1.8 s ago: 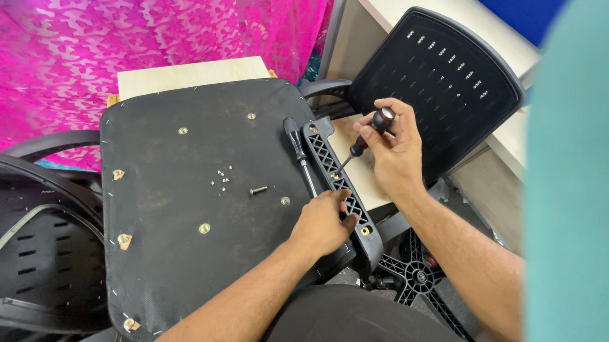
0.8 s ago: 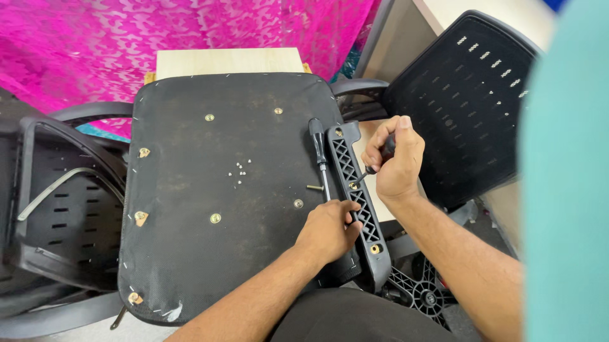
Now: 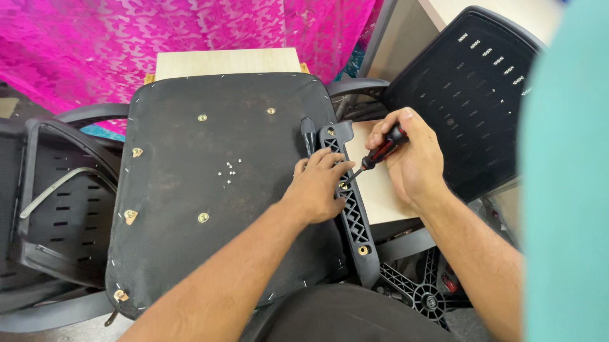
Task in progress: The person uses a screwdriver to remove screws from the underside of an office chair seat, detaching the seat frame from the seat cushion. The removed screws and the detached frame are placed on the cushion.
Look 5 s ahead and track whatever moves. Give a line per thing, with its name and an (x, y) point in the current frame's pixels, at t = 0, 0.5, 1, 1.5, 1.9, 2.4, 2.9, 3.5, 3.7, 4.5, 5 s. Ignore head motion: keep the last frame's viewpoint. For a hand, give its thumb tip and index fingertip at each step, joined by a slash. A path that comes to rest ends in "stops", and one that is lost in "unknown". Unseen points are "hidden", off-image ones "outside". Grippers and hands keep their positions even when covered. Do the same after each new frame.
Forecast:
red and black screwdriver: (377, 155) (370, 158) (366, 159) (371, 157) (364, 153) (356, 151) (361, 161) (364, 162) (365, 156) (378, 157) (350, 193)
black flathead screwdriver: (310, 143) (310, 143) (310, 143) (310, 143) (310, 143) (310, 143) (310, 143) (310, 143) (310, 143) (308, 144) (292, 124)
left hand: (343, 203)/(352, 165) (325, 204)/(349, 179) (325, 204)/(350, 179) (328, 201)/(352, 177) (356, 179)/(355, 171) (354, 178)/(351, 167) (357, 185)/(354, 177) (358, 189)/(352, 177) (358, 186)/(355, 172) (328, 148)/(313, 139) (302, 120)/(283, 100)
right hand: (406, 117)/(389, 135) (386, 115)/(376, 142) (383, 119)/(376, 144) (388, 119)/(382, 141) (374, 113)/(363, 130) (358, 147)/(349, 122) (363, 154)/(352, 140) (382, 113)/(372, 142) (386, 115)/(376, 135) (374, 145)/(383, 140) (367, 202)/(370, 193)

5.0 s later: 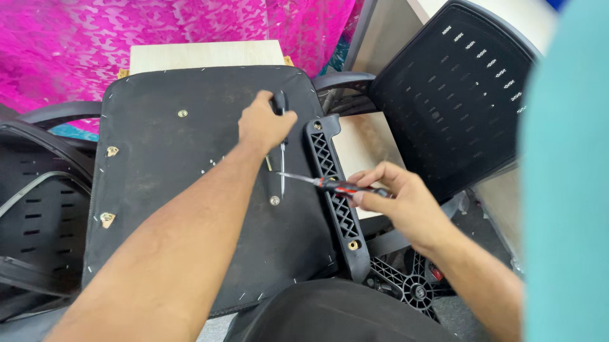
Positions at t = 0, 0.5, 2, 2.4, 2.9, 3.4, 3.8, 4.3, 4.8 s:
red and black screwdriver: (341, 188) (260, 222) (291, 215) stops
black flathead screwdriver: (282, 119) (184, 121) (368, 143) (371, 140) (374, 138) (369, 144) (359, 145) (356, 138) (359, 141)
left hand: (292, 115)/(272, 94) (176, 93)/(185, 90) (351, 164)/(352, 161) (349, 161)/(355, 163) (347, 163)/(356, 163) (347, 167)/(349, 167) (348, 168)/(342, 167) (346, 167)/(344, 164) (349, 170)/(343, 161)
right hand: (358, 197)/(361, 188) (286, 248)/(284, 236) (358, 127)/(388, 94) (360, 123)/(375, 95) (358, 122)/(371, 97) (362, 138)/(362, 111) (368, 93)/(361, 118) (359, 105)/(348, 97) (367, 119)/(356, 102)

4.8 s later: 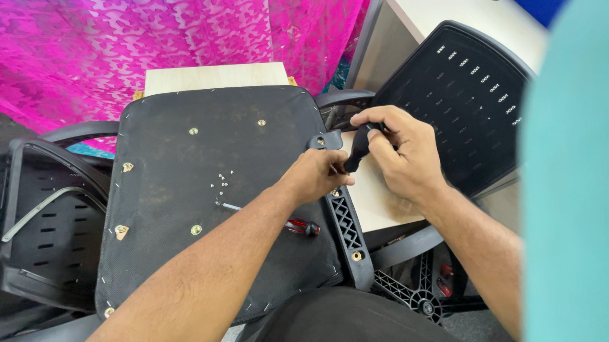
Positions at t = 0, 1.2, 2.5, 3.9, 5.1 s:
left hand: (351, 181)/(345, 172) (332, 184)/(343, 173) (330, 196)/(333, 184) (338, 194)/(339, 188) (330, 194)/(333, 186)
right hand: (366, 131)/(355, 115) (367, 139)/(364, 120) (373, 143)/(377, 108) (370, 147)/(371, 112) (362, 135)/(361, 111)

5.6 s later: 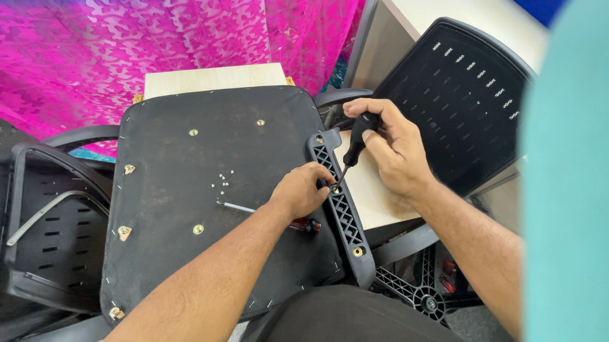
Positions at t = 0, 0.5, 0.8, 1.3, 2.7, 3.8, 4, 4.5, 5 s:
left hand: (328, 191)/(332, 182) (349, 172)/(348, 169) (360, 173)/(358, 171) (351, 178)/(341, 173) (356, 175)/(355, 174) (356, 178)/(342, 173) (353, 180)/(340, 176) (354, 178)/(348, 176) (355, 179)/(340, 175)
right hand: (360, 133)/(354, 107) (356, 132)/(352, 104) (351, 132)/(351, 103) (352, 127)/(348, 113) (361, 129)/(358, 101) (363, 129)/(362, 92) stops

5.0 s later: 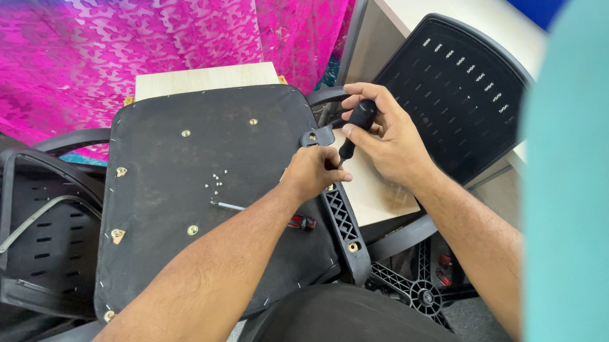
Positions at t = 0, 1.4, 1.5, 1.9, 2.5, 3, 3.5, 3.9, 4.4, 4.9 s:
black flathead screwdriver: (350, 143) (390, 216) (389, 228) (380, 236) (381, 237) (381, 236) (381, 235) (380, 237) (391, 213) (361, 96)
brass screw: (329, 187) hidden hidden hidden (334, 186) (316, 181) (299, 176) (285, 172) (277, 182) (277, 184)
left hand: (348, 178)/(333, 175) (339, 193)/(337, 181) (335, 191)/(333, 186) (339, 191)/(333, 187) (343, 190)/(335, 179) (342, 187)/(343, 186) (343, 178)/(335, 174) (285, 165)/(281, 166) (274, 173)/(266, 168) (301, 176)/(292, 160)
right hand: (348, 132)/(348, 93) (360, 191)/(357, 177) (353, 205)/(352, 190) (338, 225)/(347, 189) (336, 226)/(348, 188) (336, 227)/(347, 188) (334, 227)/(348, 189) (336, 227)/(345, 190) (370, 178)/(361, 169) (372, 71)/(377, 51)

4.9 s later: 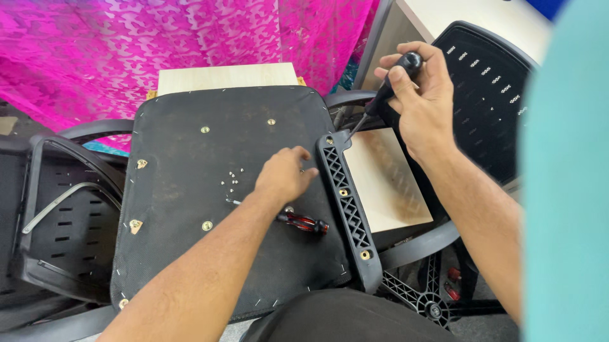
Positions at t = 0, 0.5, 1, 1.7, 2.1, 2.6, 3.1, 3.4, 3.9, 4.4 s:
black flathead screwdriver: (381, 97) (348, 99) (346, 98) (345, 99) (350, 95) (345, 90) (343, 88) (342, 98) stops
left hand: (314, 173)/(305, 157) (354, 210)/(346, 177) (353, 209)/(348, 177) (352, 208)/(347, 175) (342, 143)/(330, 115) (340, 115)/(342, 99) (347, 108)/(338, 98) (351, 115)/(341, 107) (343, 114)/(340, 105) (332, 129)/(323, 104)
right hand: (394, 72)/(400, 52) (352, 86)/(349, 60) (354, 83)/(346, 52) (343, 88)/(344, 65) (351, 81)/(350, 61) (347, 53)/(344, 71) (347, 50)/(340, 59) (348, 41)/(345, 75) (330, 82)/(341, 53) (335, 83)/(338, 58)

